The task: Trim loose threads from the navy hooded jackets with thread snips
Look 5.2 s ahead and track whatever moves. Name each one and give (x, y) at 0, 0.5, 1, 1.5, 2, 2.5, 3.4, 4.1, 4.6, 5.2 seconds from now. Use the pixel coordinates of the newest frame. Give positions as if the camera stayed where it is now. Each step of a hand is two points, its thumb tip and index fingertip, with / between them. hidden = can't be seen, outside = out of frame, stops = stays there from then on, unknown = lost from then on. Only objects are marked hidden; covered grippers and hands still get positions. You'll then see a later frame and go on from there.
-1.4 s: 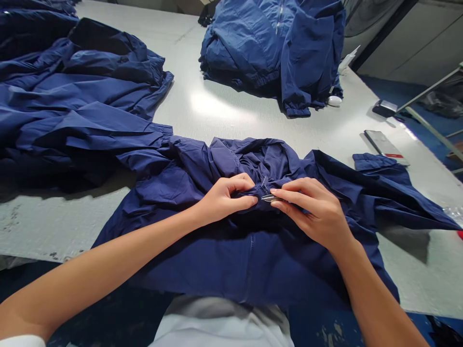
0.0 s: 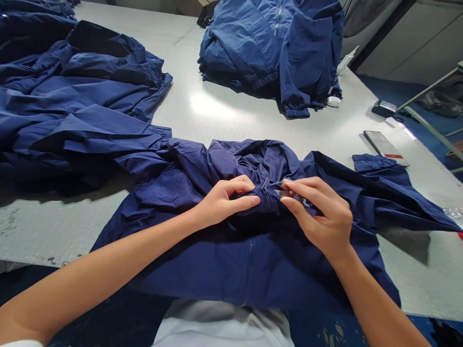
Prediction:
black thread snips: (295, 196) (294, 196) (292, 196) (292, 197) (292, 198) (291, 200) (286, 201) (297, 192) (292, 191) (301, 194)
left hand: (263, 200)/(261, 203) (257, 195)/(261, 192) (256, 195)/(257, 186) (255, 196)/(257, 188) (254, 196)/(257, 188) (253, 193)/(255, 187) (253, 195)/(256, 191) (252, 191)/(253, 186) (249, 188)/(247, 182) (249, 191)/(250, 179)
right hand: (284, 196)/(282, 183) (283, 194)/(282, 183) (280, 195)/(281, 183) (280, 196)/(282, 185) (279, 198)/(280, 185) (279, 199)/(280, 187) (276, 200)/(273, 191) (288, 190)/(283, 187) (294, 192)/(276, 186) (276, 195)/(277, 177)

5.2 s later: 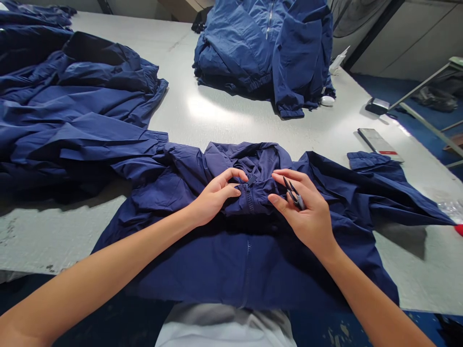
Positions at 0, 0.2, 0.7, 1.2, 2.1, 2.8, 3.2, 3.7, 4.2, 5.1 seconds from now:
navy hooded zip jacket: (248, 229) (248, 229) (249, 230) (249, 229) (250, 228) (253, 216) (245, 199) (251, 193) (251, 194) (249, 170)
black thread snips: (293, 193) (280, 199) (292, 192) (292, 193) (287, 201) (282, 150) (268, 128) (275, 227) (281, 225) (313, 205)
left hand: (243, 192)/(244, 180) (244, 188)/(242, 178) (251, 196)/(248, 174) (245, 189)/(249, 174) (236, 180)/(241, 169) (222, 193)/(232, 165) unknown
right hand: (269, 195)/(270, 178) (261, 202)/(262, 181) (272, 190)/(278, 201) (268, 195)/(271, 195) (272, 198)/(268, 198) (265, 152)/(272, 151) (258, 126)/(266, 126) (266, 205)/(264, 220) (281, 220)/(265, 211) (293, 196)/(281, 184)

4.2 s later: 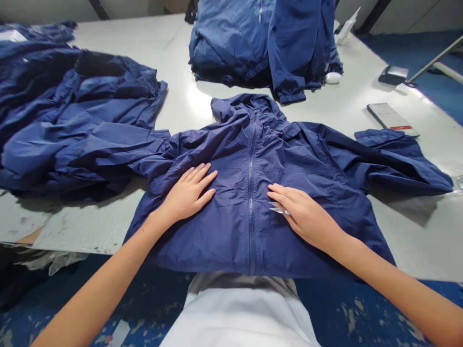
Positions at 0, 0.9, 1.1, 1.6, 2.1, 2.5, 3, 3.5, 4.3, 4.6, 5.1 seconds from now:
navy hooded zip jacket: (252, 183) (247, 161) (247, 159) (246, 161) (249, 164) (252, 155) (252, 155) (251, 156) (253, 161) stops
black thread snips: (281, 209) (308, 188) (288, 248) (295, 261) (290, 254) (310, 167) (288, 158) (286, 161) (383, 172) (296, 205) (277, 223)
left hand: (214, 191)/(218, 173) (209, 213)/(221, 195) (212, 256)/(223, 243) (249, 254)/(249, 266) (257, 248)/(254, 271) (196, 187)/(200, 177) (195, 174)/(196, 156) (204, 167)/(207, 160) (235, 179)/(232, 164) (254, 177)/(246, 179) (251, 181)/(243, 187)
right hand: (281, 204)/(266, 197) (288, 181)/(277, 171) (279, 248)/(273, 227) (288, 248)/(276, 243) (282, 248)/(273, 235) (292, 178)/(307, 183) (275, 166)/(294, 164) (271, 167)/(284, 167) (351, 167)/(346, 172) (284, 203)/(281, 205) (271, 224)/(270, 225)

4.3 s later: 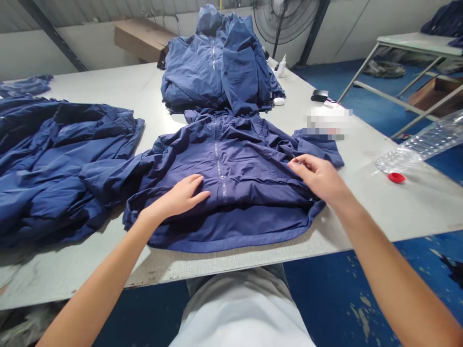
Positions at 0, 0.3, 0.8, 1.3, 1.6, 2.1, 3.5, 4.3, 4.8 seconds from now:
black thread snips: (307, 166) (255, 203) (247, 222) (249, 230) (244, 218) (245, 221) (242, 217) (246, 216) (235, 217)
left hand: (208, 191)/(205, 179) (222, 187)/(218, 190) (219, 190)/(216, 197) (219, 206)/(214, 216) (219, 213)/(220, 216) (222, 212)/(225, 215) (223, 215)/(225, 220) (223, 215)/(222, 224) (225, 219)/(227, 223)
right hand: (287, 166)/(288, 170) (245, 202)/(245, 206) (241, 224)/(242, 225) (236, 228)/(231, 221) (231, 214)/(227, 208) (239, 220)/(234, 204) (238, 217)/(234, 205) (240, 217)/(238, 207) (231, 214)/(229, 216)

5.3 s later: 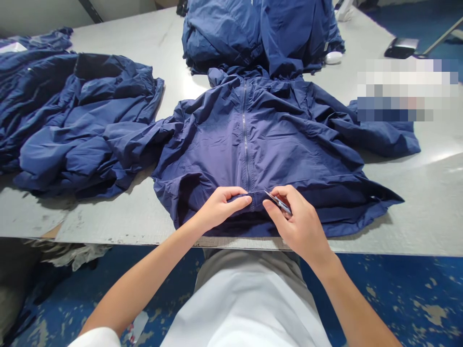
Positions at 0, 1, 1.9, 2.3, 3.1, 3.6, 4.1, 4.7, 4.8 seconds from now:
black thread snips: (279, 203) (270, 209) (274, 212) (272, 210) (271, 212) (270, 207) stops
left hand: (253, 198)/(249, 205) (254, 200)/(255, 197) (253, 200)/(255, 198) stops
right hand: (267, 200)/(271, 199) (262, 208)/(263, 202) (268, 213)/(269, 206) (267, 213)/(267, 206) (262, 213)/(261, 206) (264, 210)/(264, 209) stops

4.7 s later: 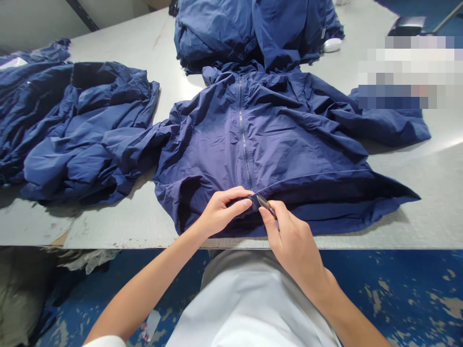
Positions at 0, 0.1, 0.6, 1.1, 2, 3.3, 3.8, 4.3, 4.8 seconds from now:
black thread snips: (267, 206) (267, 206) (270, 208) (267, 208) (271, 210) (271, 213) (267, 211) (275, 210) (279, 187)
left hand: (253, 202)/(257, 199) (253, 202)/(257, 199) (252, 200)/(256, 198) (253, 202)/(256, 199) (254, 202)/(256, 199) (252, 202)/(255, 199) (254, 203)/(257, 200) (250, 188)/(253, 181) (245, 181)/(254, 179)
right hand: (263, 210)/(263, 210) (263, 210)/(263, 210) (265, 210)/(262, 209) (262, 211)/(261, 210) (264, 213)/(264, 213) (264, 211)/(260, 212) (261, 210)/(261, 210) (269, 211)/(268, 210) (261, 190)/(266, 196)

